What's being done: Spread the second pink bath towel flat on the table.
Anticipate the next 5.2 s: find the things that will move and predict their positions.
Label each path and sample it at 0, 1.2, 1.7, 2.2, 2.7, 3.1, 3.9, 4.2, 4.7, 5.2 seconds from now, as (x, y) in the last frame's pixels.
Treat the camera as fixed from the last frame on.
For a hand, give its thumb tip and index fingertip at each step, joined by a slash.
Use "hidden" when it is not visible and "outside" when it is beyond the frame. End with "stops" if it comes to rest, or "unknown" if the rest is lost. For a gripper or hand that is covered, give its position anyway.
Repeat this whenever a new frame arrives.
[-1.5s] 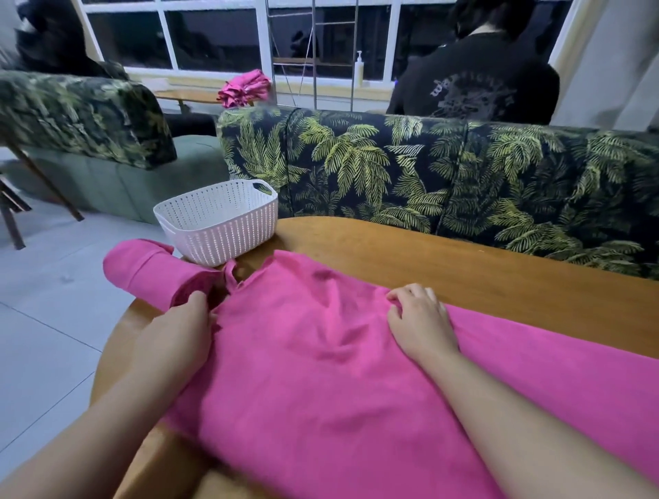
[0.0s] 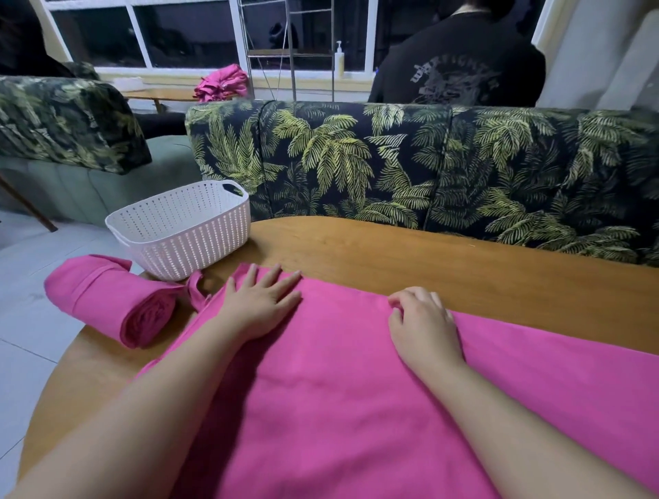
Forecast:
pink bath towel: (402, 391) (466, 463) outside (476, 464) (481, 460) (492, 488) (487, 456) (475, 441) outside outside
left hand: (300, 293)/(300, 271) (151, 469)/(179, 370) outside/(318, 415) (471, 419)/(450, 366) (477, 434)/(450, 376) outside/(553, 440) outside/(633, 418) outside/(657, 440) outside outside
right hand: (397, 304)/(387, 295) (384, 394)/(382, 352) outside/(353, 457) (463, 377)/(464, 339) (572, 391)/(571, 347) outside outside outside unknown

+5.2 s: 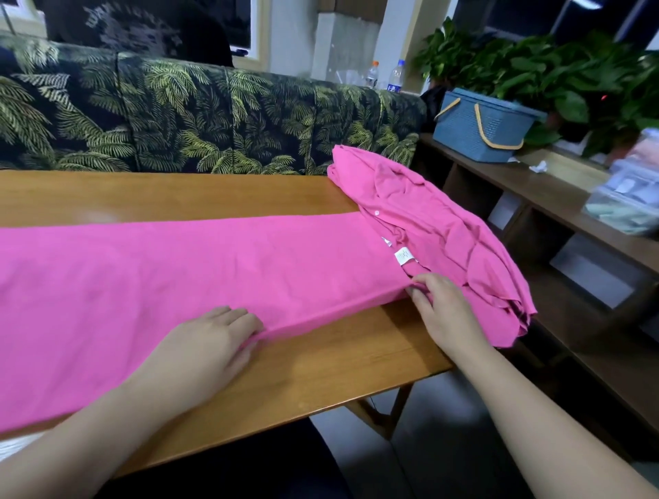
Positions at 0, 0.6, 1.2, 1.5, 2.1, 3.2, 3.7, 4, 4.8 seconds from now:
pink bath towel: (139, 293) (182, 255) (200, 260) (196, 265) (134, 267) (88, 269) (91, 269) (90, 266) (137, 264)
left hand: (260, 345)/(260, 338) (226, 204)/(225, 208) (230, 223)/(226, 224) (219, 226)/(214, 225) (76, 235)/(66, 235) outside outside outside (57, 230)/(25, 212)
right hand: (410, 292)/(406, 287) (353, 198)/(357, 201) (358, 211)/(366, 217) (358, 211)/(365, 216) (145, 218)/(142, 215) (59, 214)/(77, 222) (61, 213)/(78, 219) (61, 218)/(72, 221) (180, 214)/(204, 218)

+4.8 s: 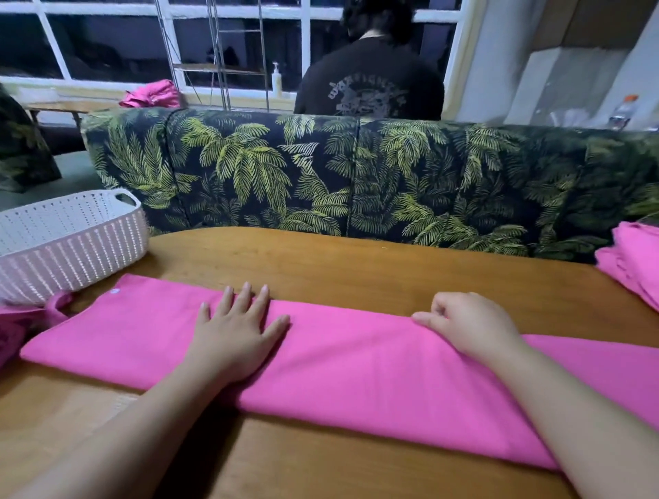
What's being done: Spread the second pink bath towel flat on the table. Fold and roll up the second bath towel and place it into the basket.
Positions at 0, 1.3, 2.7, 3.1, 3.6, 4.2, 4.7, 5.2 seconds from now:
pink bath towel: (355, 370) (396, 377) (421, 382) (369, 374) (341, 367) (351, 366) (410, 316) (414, 321)
left hand: (291, 315)/(266, 283) (512, 373)/(466, 319) (585, 417)/(552, 349) (457, 353)/(455, 326) (210, 319)/(211, 288) (259, 343)/(248, 309) (309, 264)/(310, 245) (312, 259)/(300, 243)
right hand: (410, 310)/(440, 322) outside outside (517, 377)/(493, 315) (353, 353)/(366, 315) (365, 356)/(361, 318) (489, 311)/(457, 294) (452, 319)/(450, 296)

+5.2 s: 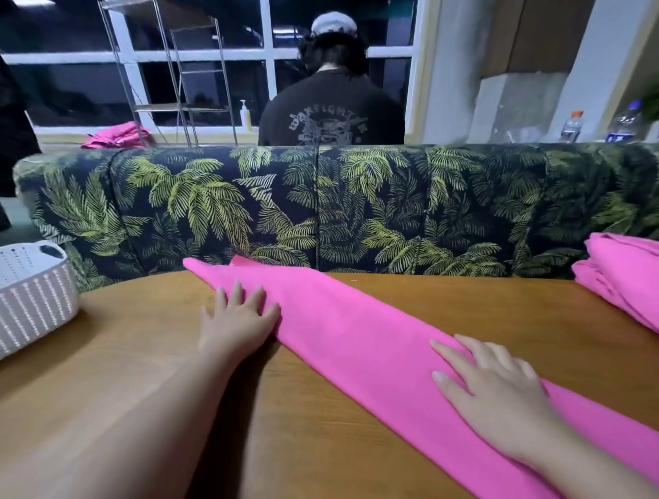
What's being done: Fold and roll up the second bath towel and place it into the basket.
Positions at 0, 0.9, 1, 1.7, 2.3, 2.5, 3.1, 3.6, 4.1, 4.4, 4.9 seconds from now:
pink bath towel: (391, 365) (416, 436) (419, 432) outside outside outside outside outside outside outside outside
left hand: (274, 301)/(262, 283) (400, 429)/(383, 373) (400, 422)/(390, 370) unknown
right hand: (430, 364)/(428, 332) outside/(443, 433) outside/(447, 431) unknown

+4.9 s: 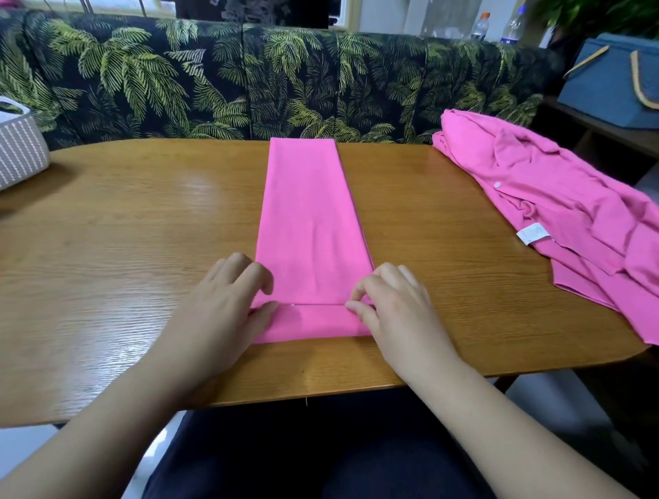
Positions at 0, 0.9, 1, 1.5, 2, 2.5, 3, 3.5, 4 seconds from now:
pink bath towel: (309, 235) (310, 232) (311, 231) (308, 228) (308, 218) (306, 210) (304, 206) (294, 249) (290, 249)
left hand: (274, 302)/(269, 297) (279, 293)/(275, 291) (271, 294)/(278, 291) (289, 327)/(281, 301) (276, 268)/(280, 265) (297, 287)/(291, 259) (285, 253)/(291, 243) (274, 315)/(285, 314) (277, 328)/(282, 299)
right hand: (346, 307)/(355, 304) (346, 297)/(360, 298) (354, 296)/(361, 293) (347, 315)/(345, 295) (341, 264)/(341, 258) (341, 269)/(337, 263) (326, 255)/(333, 233) (318, 302)/(322, 301) (314, 291)/(318, 303)

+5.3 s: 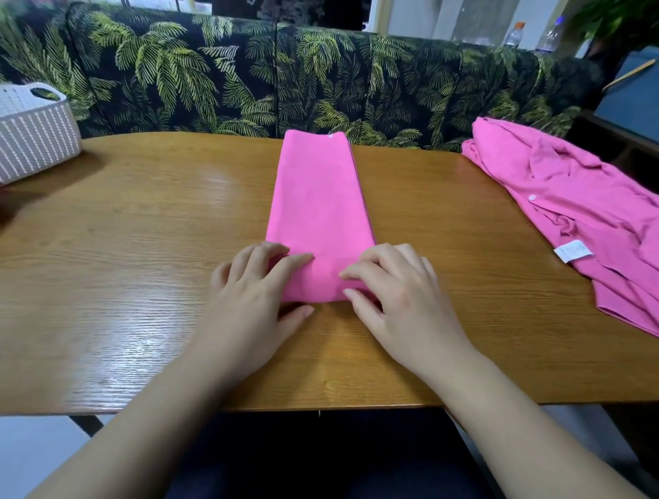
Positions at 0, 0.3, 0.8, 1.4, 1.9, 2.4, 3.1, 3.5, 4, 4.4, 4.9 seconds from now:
pink bath towel: (319, 226) (320, 221) (320, 211) (325, 236) (315, 275) (316, 258) (313, 241) (314, 234) (314, 224) (318, 223) (317, 274)
left hand: (313, 305)/(308, 255) (325, 296)/(310, 232) (311, 290)/(317, 244) (300, 294)/(307, 259) (304, 326)/(311, 301) (312, 315)/(315, 291) (306, 285)/(310, 249) (306, 286)/(315, 252) (301, 279)/(306, 218) (280, 263)/(296, 214) (286, 311)/(293, 262)
right hand: (348, 289)/(343, 272) (343, 297)/(337, 253) (335, 257)/(336, 223) (333, 262)/(337, 257) (349, 327)/(347, 303) (341, 311)/(333, 269) (349, 290)/(353, 263) (351, 252)/(344, 234) (334, 262)/(336, 213) (329, 256)/(335, 209) (345, 298)/(340, 265)

